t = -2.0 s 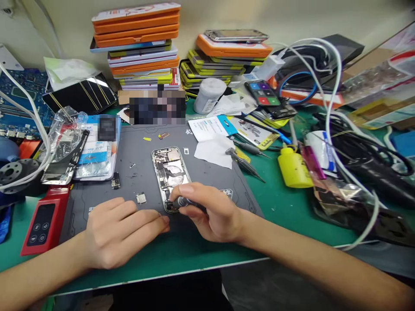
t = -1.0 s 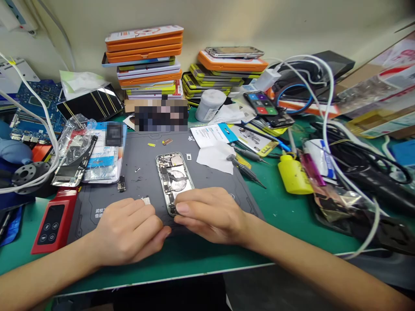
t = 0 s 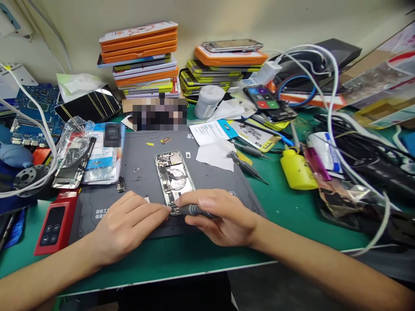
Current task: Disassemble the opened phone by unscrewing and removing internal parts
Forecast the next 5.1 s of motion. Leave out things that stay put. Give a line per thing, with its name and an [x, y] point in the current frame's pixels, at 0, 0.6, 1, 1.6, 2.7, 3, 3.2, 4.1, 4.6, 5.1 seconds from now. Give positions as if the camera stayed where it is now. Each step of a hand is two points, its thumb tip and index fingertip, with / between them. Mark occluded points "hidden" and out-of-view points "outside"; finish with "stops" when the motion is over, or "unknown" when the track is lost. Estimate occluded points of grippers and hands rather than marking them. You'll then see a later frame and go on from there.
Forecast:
dark gray precision screwdriver: [193, 210] [189, 220] [226, 192] [183, 200] [181, 197] [181, 199] [181, 197] [181, 198] [187, 210] [166, 195]
left hand: [155, 220]/[167, 213] [157, 216]/[168, 209] [158, 219]/[170, 212] [160, 226]/[172, 217] [169, 227]/[171, 221] [170, 228]/[172, 224] [170, 232]/[172, 229] [169, 233]/[172, 230] [171, 234]/[171, 233] [170, 242]/[167, 240]
right hand: [191, 220]/[190, 199] [192, 226]/[170, 212] [223, 197]/[216, 178] [180, 199]/[174, 202] [178, 201]/[176, 205] [178, 202]/[176, 205] [177, 202]/[176, 205] [178, 202]/[176, 206] [191, 203]/[181, 209] [178, 191]/[167, 197]

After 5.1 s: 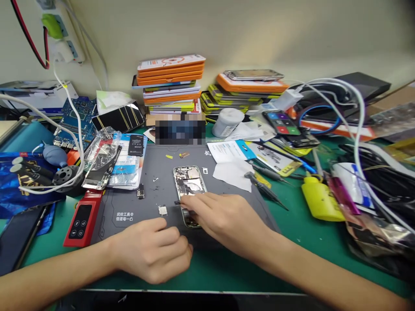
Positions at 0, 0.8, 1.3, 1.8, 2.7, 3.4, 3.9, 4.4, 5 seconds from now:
dark gray precision screwdriver: [185, 206] [197, 167] [217, 186] [216, 186] [234, 154] [224, 165] [225, 170] [231, 173] [234, 175]
left hand: [187, 252]/[184, 250] [167, 183]/[162, 185] [170, 183]/[166, 183] [173, 183]/[167, 182] [183, 206]/[185, 207] [190, 242]/[202, 221] [188, 240]/[201, 219] [191, 241]/[202, 221] [191, 239]/[204, 221]
right hand: [197, 203]/[185, 207] [199, 171]/[186, 169] [226, 180]/[207, 177] [225, 182]/[207, 176] [231, 161]/[230, 131] [222, 170]/[223, 145] [222, 175]/[215, 156] [227, 179]/[216, 156] [228, 180]/[218, 155]

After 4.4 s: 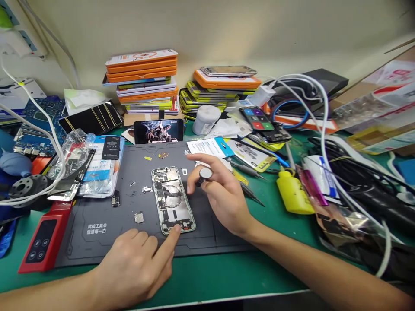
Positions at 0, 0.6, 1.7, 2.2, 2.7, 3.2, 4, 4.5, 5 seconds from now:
dark gray precision screwdriver: [204, 176] [207, 178] [211, 170] [209, 171] [201, 172] [199, 170] [200, 169] stops
left hand: [167, 251]/[179, 228] [167, 249]/[180, 228] [167, 252]/[182, 229] [170, 253]/[182, 229] [173, 256]/[183, 229] [171, 254]/[183, 228] [172, 255]/[182, 228] [168, 235]/[172, 219] [150, 185]/[146, 185]
right hand: [201, 183]/[189, 159] [202, 184]/[191, 158] [202, 177]/[200, 158] [199, 177]/[204, 147] [192, 180]/[195, 150] [192, 178]/[189, 154] [193, 178]/[197, 144] [195, 175]/[194, 145] [195, 175]/[190, 146]

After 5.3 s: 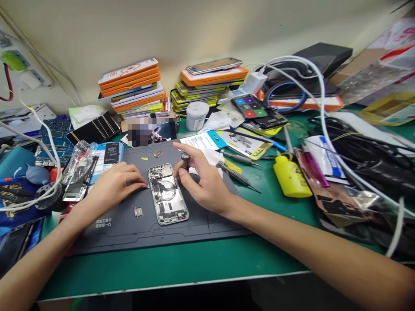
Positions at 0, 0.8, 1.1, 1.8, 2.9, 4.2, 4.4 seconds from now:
dark gray precision screwdriver: [185, 162] [185, 166] [185, 166] [185, 168] [187, 157] [179, 203] [179, 212]
small metal phone part: [145, 187] [145, 187] [145, 187] [147, 190] [172, 212] hidden hidden
left hand: [146, 184]/[144, 186] [143, 174]/[146, 178] [143, 175]/[146, 178] [150, 189]/[145, 186] [170, 214]/[167, 218] [174, 231]/[166, 217] [175, 234]/[165, 222]
right hand: [181, 171]/[173, 146] [181, 173]/[171, 152] [181, 174]/[171, 152] [180, 174]/[170, 153] [186, 166]/[175, 148] [180, 202]/[160, 192] [179, 209]/[158, 198]

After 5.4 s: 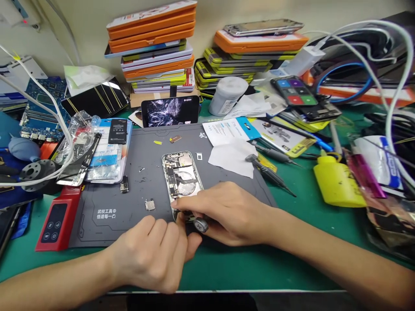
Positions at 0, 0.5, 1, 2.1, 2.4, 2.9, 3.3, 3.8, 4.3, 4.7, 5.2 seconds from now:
dark gray precision screwdriver: [198, 224] [185, 227] [191, 226] [245, 154] [298, 132] [309, 138] [296, 154] stops
silver-gray precision screwdriver: [272, 177] [272, 177] [272, 177] [272, 177] [272, 177] [272, 177] [266, 174] [217, 155] [186, 170] [217, 161] [221, 181]
left hand: [193, 237]/[174, 236] [196, 243]/[170, 249] [193, 239]/[172, 244] [192, 250]/[173, 261] [193, 247]/[174, 258] [194, 247]/[173, 257] [194, 242]/[176, 251] [188, 230]/[193, 217] [190, 241]/[180, 250] [199, 232]/[204, 215] [203, 221]/[208, 217]
right hand: [196, 214]/[177, 212] [193, 216]/[180, 223] [193, 216]/[178, 218] [217, 150]/[201, 140] [254, 138]/[238, 132] [257, 143]/[252, 141] [256, 169]/[268, 174] [219, 154]/[224, 152] [193, 171]/[183, 162] [214, 160]/[213, 130] [215, 188]/[215, 144]

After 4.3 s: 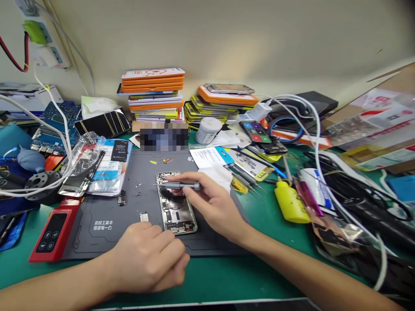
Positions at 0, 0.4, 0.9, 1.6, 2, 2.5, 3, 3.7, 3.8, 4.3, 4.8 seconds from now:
silver-gray precision screwdriver: [180, 186] [203, 179] [207, 192] [211, 189] [213, 191] [220, 190] [215, 191] [217, 190] [217, 188] [212, 188] [214, 189]
left hand: [181, 247]/[172, 258] [189, 240]/[193, 227] [192, 228]/[196, 227] [199, 227]/[199, 230] [196, 223]/[200, 230] [190, 220]/[199, 223] [195, 224]/[200, 226] [186, 215]/[198, 221] [186, 215]/[198, 221] [191, 218]/[199, 221] [191, 219]/[199, 221]
right hand: [184, 187]/[177, 180] [200, 179]/[200, 157] [200, 200]/[200, 167] [205, 197]/[207, 163] [203, 204]/[208, 168] [215, 199]/[221, 167] [209, 199]/[216, 169] [210, 199]/[219, 169] [211, 195]/[218, 166] [208, 194]/[214, 167] [207, 199]/[214, 170]

